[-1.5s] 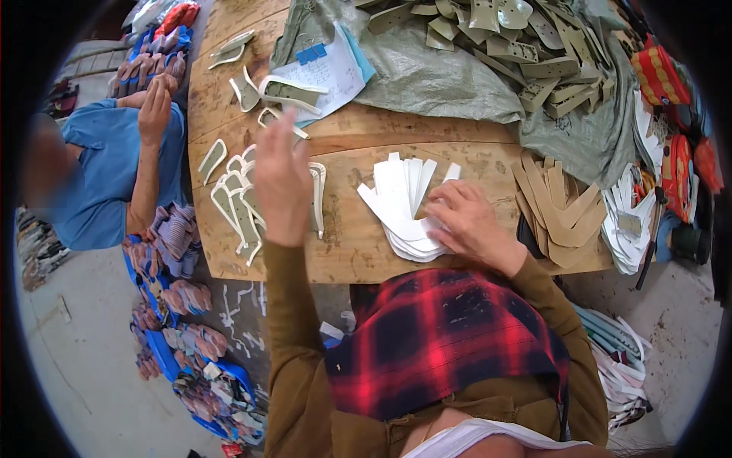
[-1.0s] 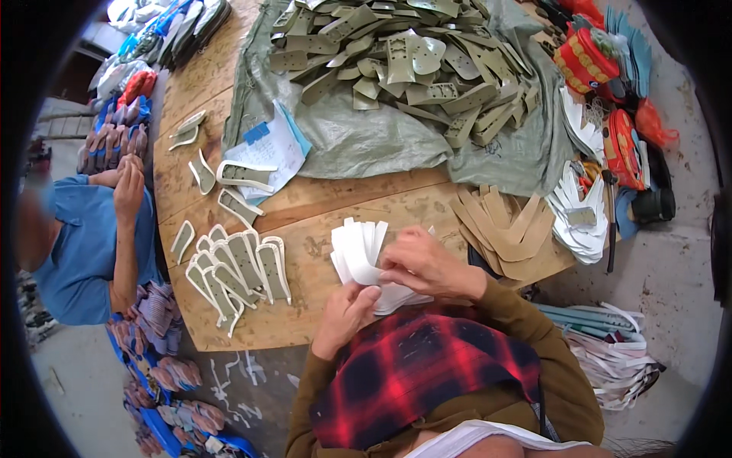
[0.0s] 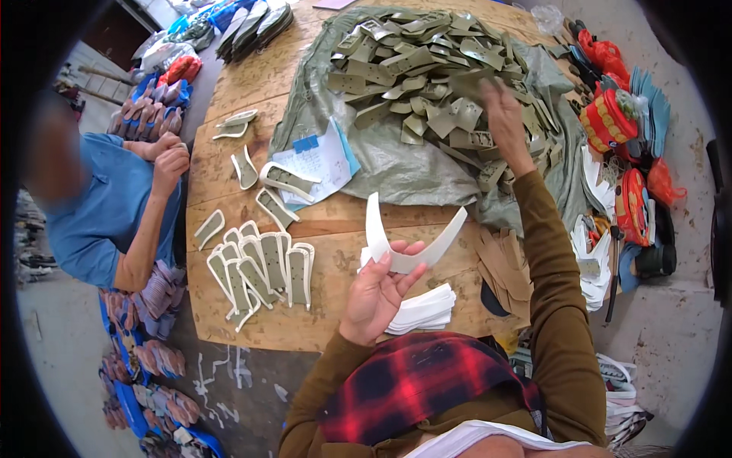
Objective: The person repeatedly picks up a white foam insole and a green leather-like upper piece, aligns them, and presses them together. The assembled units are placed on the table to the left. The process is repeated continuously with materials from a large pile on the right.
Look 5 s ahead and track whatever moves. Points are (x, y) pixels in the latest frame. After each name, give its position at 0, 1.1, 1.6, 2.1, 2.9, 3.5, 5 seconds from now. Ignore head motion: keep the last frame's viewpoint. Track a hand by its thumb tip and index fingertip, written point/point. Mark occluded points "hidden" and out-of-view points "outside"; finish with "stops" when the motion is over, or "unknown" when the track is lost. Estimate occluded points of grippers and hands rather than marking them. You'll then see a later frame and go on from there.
white U-shaped foam strip: (406, 262) (415, 259) (406, 259) (407, 257) (428, 265) (432, 265) (438, 307)
green perforated upper piece: (472, 84) (465, 249) (446, 254) (447, 253) (440, 286) (438, 279) (425, 347)
left hand: (382, 253)/(402, 243) (395, 247)/(417, 235) (401, 253)/(425, 241) (403, 253)/(428, 243) (409, 280)/(412, 265) (409, 292)/(425, 269) (427, 336)/(432, 318)
right hand: (480, 91)/(474, 74) (455, 266)/(454, 248) (438, 268)/(435, 247) (441, 267)/(434, 247) (444, 293)/(443, 279) (438, 294)/(441, 276) (452, 352)/(462, 318)

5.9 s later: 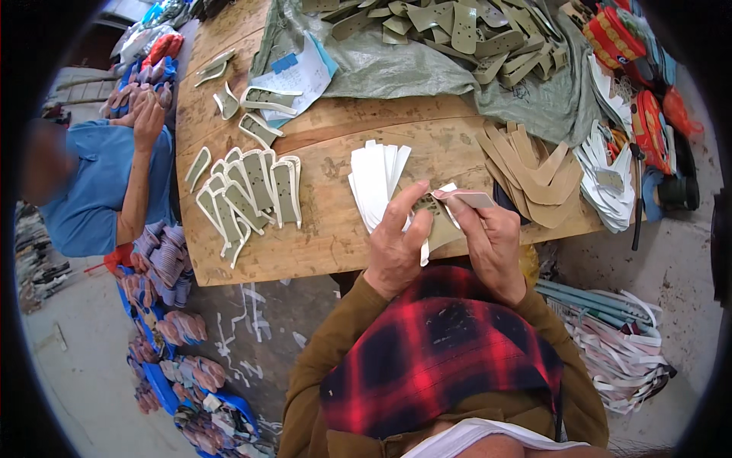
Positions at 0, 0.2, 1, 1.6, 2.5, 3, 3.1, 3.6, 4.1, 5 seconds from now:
white U-shaped foam strip: (443, 195) (441, 195) (438, 256) (438, 281) (213, 136) stops
green perforated upper piece: (439, 224) (436, 214) (436, 219) (441, 242) (223, 123) stops
white U-shaped foam strip: hidden hidden (378, 213) (378, 213) (382, 213) (394, 190) (397, 190) (401, 213) (400, 223) (411, 217)
green perforated upper piece: (463, 27) (463, 27) (463, 27) (463, 27) (463, 27) (463, 27) (467, 28) (499, 56) (448, 201) (447, 246)
left hand: (426, 224)/(429, 213) (421, 215)/(423, 204) (439, 229)/(442, 209) (442, 228)/(447, 226) (368, 225)/(384, 227) (381, 183)/(406, 171) (378, 180)/(403, 168) (376, 197)/(399, 177) (398, 206)/(424, 184) (405, 213)/(407, 209)
right hand: (455, 203)/(448, 195) (458, 199)/(446, 191) (462, 207)/(452, 218) (454, 188)/(451, 213) (410, 213)/(412, 208) (469, 69)/(472, 63) (470, 32)/(492, 31) (494, 62)/(495, 62) (443, 218)/(432, 189) (455, 244)/(454, 232)

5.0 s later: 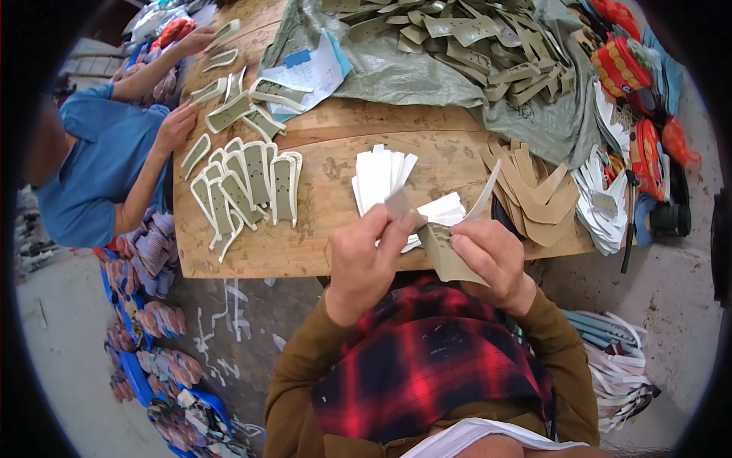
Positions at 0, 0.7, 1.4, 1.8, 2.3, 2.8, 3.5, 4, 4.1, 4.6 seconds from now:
white U-shaped foam strip: (421, 220) (451, 212) (440, 246) (428, 272) (433, 280) (432, 219) (449, 215) (444, 217) (446, 217) (448, 210)
green perforated upper piece: (448, 254) (444, 232) (451, 228) (438, 247) (443, 242) (423, 230) (441, 246) (437, 233) (439, 233) (444, 214)
left hand: (409, 218)/(410, 214) (417, 239)/(427, 222) (421, 208)/(444, 204) (434, 211)/(438, 216) (430, 234)/(425, 246) (420, 226)/(422, 204) (427, 236)/(422, 238) (423, 230)/(416, 230) (426, 232)/(418, 230) (426, 222)/(424, 206)
right hand: (455, 253)/(457, 241) (450, 244)/(453, 228) (447, 247)/(446, 219) (438, 262)/(429, 229) (441, 260)/(435, 225) (448, 246)/(467, 187) (445, 216)/(433, 216) (456, 214)/(436, 213) (463, 212)/(438, 213) (490, 205)/(466, 187)

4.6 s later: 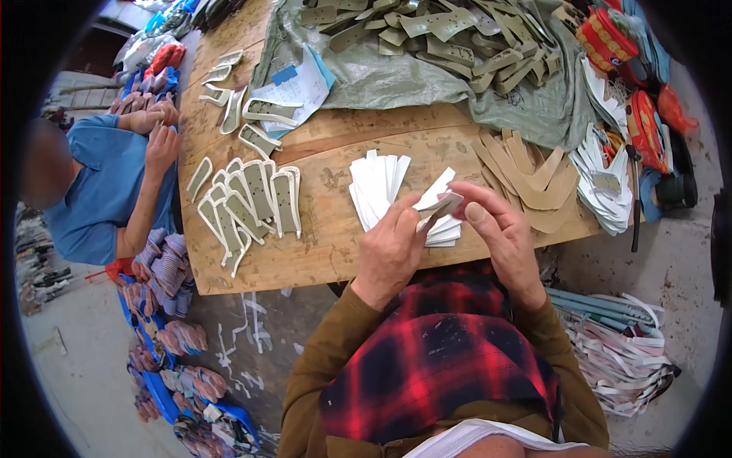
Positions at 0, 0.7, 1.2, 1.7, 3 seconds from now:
white U-shaped foam strip: (435, 208) (433, 270) (464, 268) (469, 292) (452, 207)
green perforated upper piece: (437, 212) (431, 237) (438, 229) (442, 278) (450, 240)
left hand: (423, 221)/(418, 206) (435, 218)/(432, 210) (415, 218)/(404, 196) (429, 280)/(414, 261) (443, 247)/(445, 234)
right hand: (480, 198)/(455, 183) (440, 187)/(444, 212) (438, 228)/(455, 233) (438, 260)/(436, 254) (469, 184)/(441, 198)

